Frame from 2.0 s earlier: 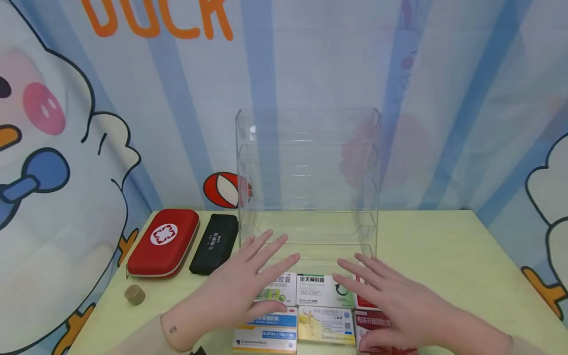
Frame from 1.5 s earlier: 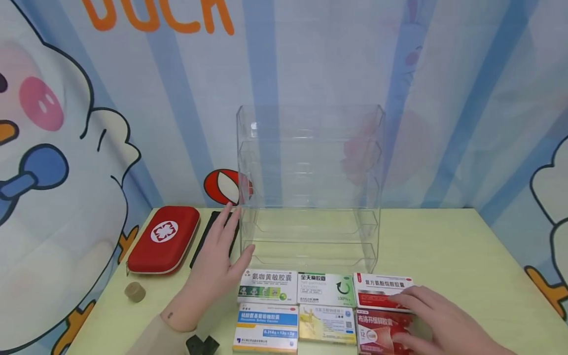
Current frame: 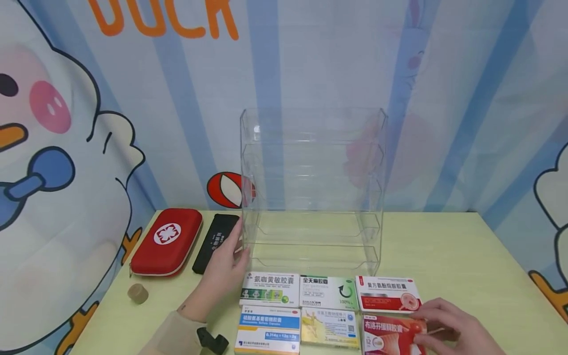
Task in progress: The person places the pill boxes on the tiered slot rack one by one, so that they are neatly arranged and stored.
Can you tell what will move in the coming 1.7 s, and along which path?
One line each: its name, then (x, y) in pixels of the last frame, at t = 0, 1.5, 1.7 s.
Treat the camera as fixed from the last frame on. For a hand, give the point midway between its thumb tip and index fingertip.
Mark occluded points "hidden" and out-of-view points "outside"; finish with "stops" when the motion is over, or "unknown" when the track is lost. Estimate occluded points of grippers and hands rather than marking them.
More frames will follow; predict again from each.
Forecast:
red pill box: (395, 335) (315, 142) (310, 125)
right hand: (400, 313) (332, 142) (326, 127)

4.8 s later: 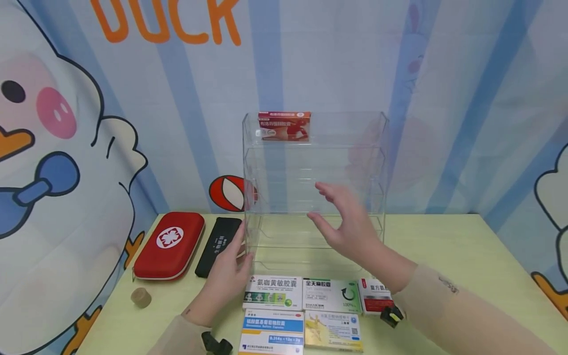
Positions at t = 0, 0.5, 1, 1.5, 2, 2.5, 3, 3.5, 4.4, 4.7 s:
yellow and white pill box: (334, 331) (334, 331) (334, 331) (332, 330) (334, 338) (335, 340) (338, 331) (348, 254) (346, 153) (350, 123)
right hand: (310, 199) (324, 243) (329, 296) (334, 316) (336, 326) (338, 326) (347, 313) (358, 247) (358, 153) (361, 124)

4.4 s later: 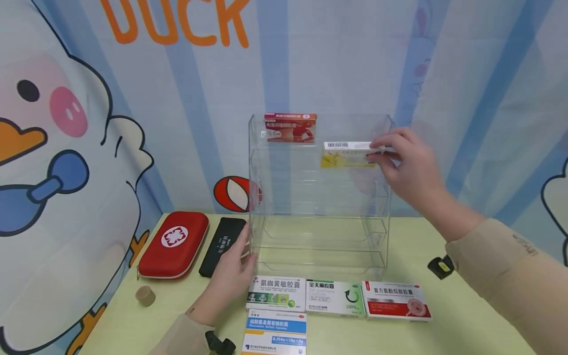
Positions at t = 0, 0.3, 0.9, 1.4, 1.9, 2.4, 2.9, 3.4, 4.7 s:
yellow and white pill box: (351, 155) (356, 125) (358, 114) (356, 125) (355, 126) stops
right hand: (364, 156) (367, 126) (367, 117) (364, 125) (364, 127) (361, 131) (359, 136) (341, 170) (287, 288)

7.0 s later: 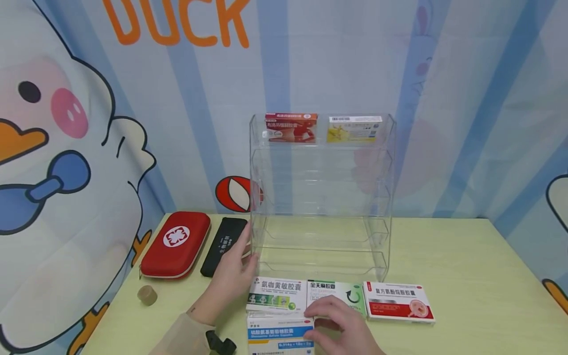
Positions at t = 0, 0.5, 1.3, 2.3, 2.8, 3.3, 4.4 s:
blue, white and orange pill box: (280, 337) (295, 303) (306, 186) (297, 155) (293, 158) stops
right hand: (300, 313) (315, 289) (328, 187) (315, 154) (309, 156) (307, 158) (323, 205)

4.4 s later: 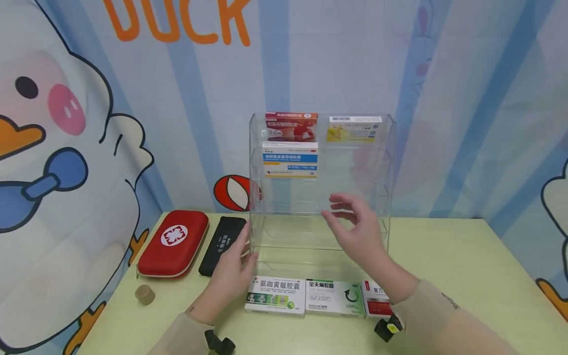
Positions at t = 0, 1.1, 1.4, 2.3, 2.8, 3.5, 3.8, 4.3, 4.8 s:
white pill box with red stripe: (376, 300) (376, 300) (376, 300) (399, 299) (404, 296) (397, 254) (386, 230) (374, 178) (370, 141)
right hand: (322, 205) (372, 265) (378, 270) (397, 288) (404, 279) (404, 249) (398, 228) (388, 182) (384, 144)

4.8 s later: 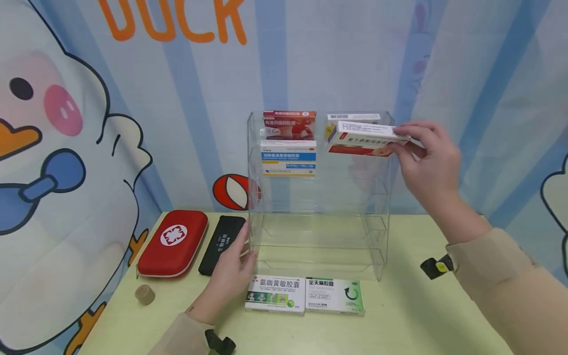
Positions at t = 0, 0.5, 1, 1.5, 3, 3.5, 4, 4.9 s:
white pill box with red stripe: (367, 139) (357, 144) (355, 154) (350, 159) stops
right hand: (383, 141) (370, 143) (366, 153) (362, 157) (335, 229) (331, 265) (336, 283) (342, 283)

